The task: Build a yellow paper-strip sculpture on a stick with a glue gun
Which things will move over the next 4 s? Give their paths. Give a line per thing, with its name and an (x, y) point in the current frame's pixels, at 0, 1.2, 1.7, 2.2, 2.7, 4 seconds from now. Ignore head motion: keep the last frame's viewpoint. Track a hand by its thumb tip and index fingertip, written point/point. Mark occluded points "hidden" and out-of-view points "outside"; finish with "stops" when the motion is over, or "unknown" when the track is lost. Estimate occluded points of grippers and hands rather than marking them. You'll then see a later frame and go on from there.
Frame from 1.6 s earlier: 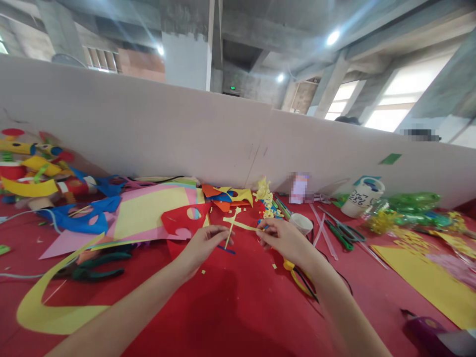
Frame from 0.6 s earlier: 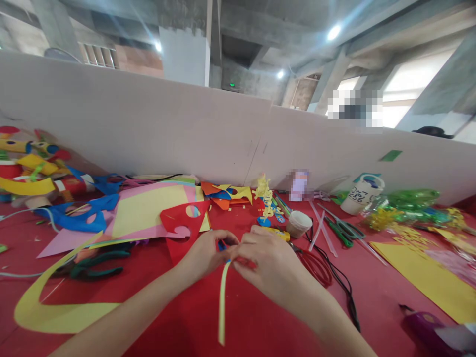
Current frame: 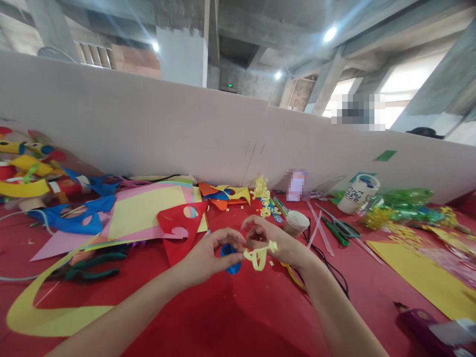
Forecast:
yellow paper spiral on a stick with blue base: (251, 255) (234, 226) (233, 224) (232, 222) (220, 215) (224, 216)
yellow glue gun: (286, 264) (286, 264) (286, 264) (286, 264) (276, 239) (258, 231)
left hand: (244, 258)/(244, 246) (232, 233)/(232, 224) (231, 234)/(230, 229) (230, 232)/(229, 227) (219, 223)/(217, 221) (223, 225)/(221, 221)
right hand: (244, 246)/(242, 235) (241, 229)/(239, 234) (240, 231)/(237, 233) (251, 223)/(247, 225) (284, 245)/(295, 258) (252, 243)/(249, 237)

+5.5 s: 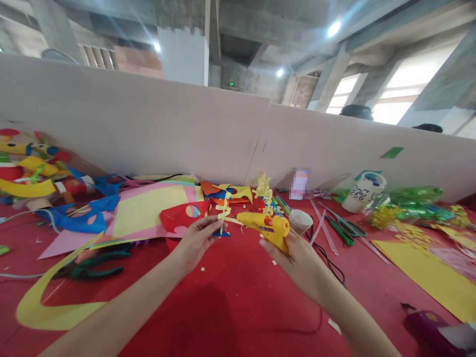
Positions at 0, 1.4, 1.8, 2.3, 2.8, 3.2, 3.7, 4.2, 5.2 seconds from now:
yellow paper spiral on a stick with blue base: (224, 214) (232, 220) (242, 237) (239, 256) (258, 272) (244, 244) (242, 242) (241, 241) (232, 226)
yellow glue gun: (269, 226) (276, 238) stops
left hand: (223, 222)/(220, 219) (230, 230)/(227, 223) (237, 246)/(235, 244) (240, 270)/(246, 272) (243, 273)/(244, 263) (242, 259)/(234, 245) (240, 257)/(236, 243) (240, 257)/(237, 248) (234, 242)/(232, 234)
right hand: (262, 240)/(258, 235) (262, 237)/(260, 234) (251, 262)/(239, 266) (244, 265)/(243, 268) (250, 249)/(251, 237) (250, 248)/(246, 248) (245, 247)/(240, 247) (243, 250)/(244, 248) (272, 236)/(280, 247)

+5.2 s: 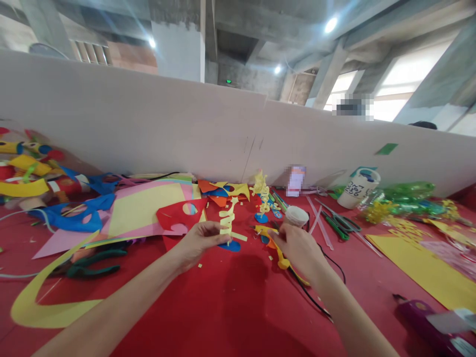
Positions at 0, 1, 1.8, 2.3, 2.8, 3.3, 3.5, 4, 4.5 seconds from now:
yellow paper spiral on a stick with blue base: (228, 223) (216, 212) stops
yellow glue gun: (271, 235) (274, 214) (257, 232) (257, 233) (258, 233) (259, 233) (260, 234) (262, 233) (274, 225)
left hand: (230, 238)/(228, 230) (221, 224)/(218, 221) (223, 227)/(221, 225) (223, 228)/(221, 222) (224, 228)/(223, 223) (225, 229)/(224, 223) (224, 229)/(223, 224) (225, 230)/(224, 225) (222, 227)/(219, 220)
right hand: (268, 232)/(276, 242) (276, 232)/(271, 228) (250, 246)/(248, 242) (249, 247)/(248, 237) (251, 247)/(247, 237) (252, 247)/(248, 238) (252, 247)/(248, 238) (254, 247)/(250, 238) (263, 238)/(263, 243)

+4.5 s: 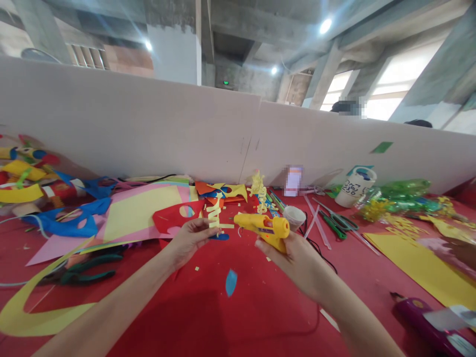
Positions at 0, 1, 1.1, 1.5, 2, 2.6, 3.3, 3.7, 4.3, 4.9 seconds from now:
yellow paper spiral on a stick with blue base: (215, 216) (216, 221) (215, 220) (223, 228) (229, 235) (227, 240) (231, 246) (236, 254) (245, 245) (238, 250)
yellow glue gun: (266, 228) (268, 231) (268, 232) (271, 237) stops
left hand: (218, 229)/(215, 223) (220, 231)/(219, 228) (220, 232)/(220, 229) (228, 242)/(227, 234) (231, 250)/(228, 244) (228, 251)/(228, 248) (231, 256)/(231, 252) (238, 271)/(236, 246) (230, 248)/(240, 243) (242, 264)/(240, 255)
right hand: (259, 240)/(259, 245) (266, 235)/(271, 244) (267, 237)/(274, 248) (251, 242)/(248, 242) (239, 241)/(234, 247) (237, 250)/(237, 251) (243, 239)/(240, 235) (244, 242)/(240, 236) (248, 234)/(250, 235) (240, 241)/(242, 237)

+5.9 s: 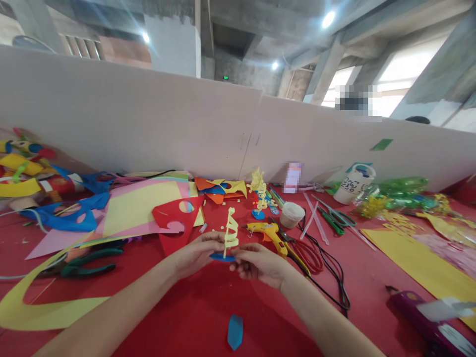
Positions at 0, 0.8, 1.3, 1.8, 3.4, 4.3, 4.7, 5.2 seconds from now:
yellow paper spiral on a stick with blue base: (230, 234) hidden hidden (239, 197) stops
left hand: (226, 249)/(227, 247) (210, 225)/(218, 224) (211, 225)/(220, 227) (219, 231)/(214, 238) (218, 227)/(219, 241) (218, 225)/(220, 236) stops

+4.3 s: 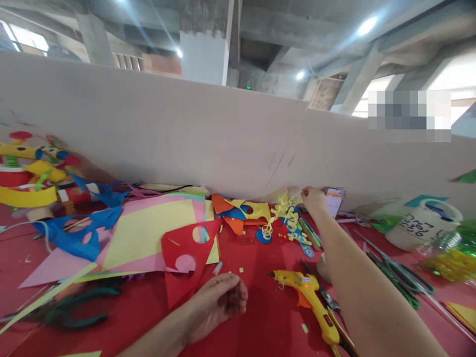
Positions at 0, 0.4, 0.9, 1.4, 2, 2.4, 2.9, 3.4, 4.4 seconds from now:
yellow paper spiral on a stick with blue base: (266, 231) (266, 231) (266, 231) (266, 231) (266, 231) (266, 231) (266, 231) (267, 229) (277, 228)
yellow paper spiral on a stick with blue base: (293, 225) (293, 225) (293, 225) (293, 225) (285, 217) (283, 218) (283, 216) hidden hidden
right hand: (302, 193)/(300, 193) (300, 194)/(298, 192) (304, 211)/(305, 210) (299, 236)/(299, 232) (291, 217)/(287, 213) (281, 210)/(281, 208) (286, 208)/(284, 206) (268, 218)/(270, 217) (276, 212)/(283, 217)

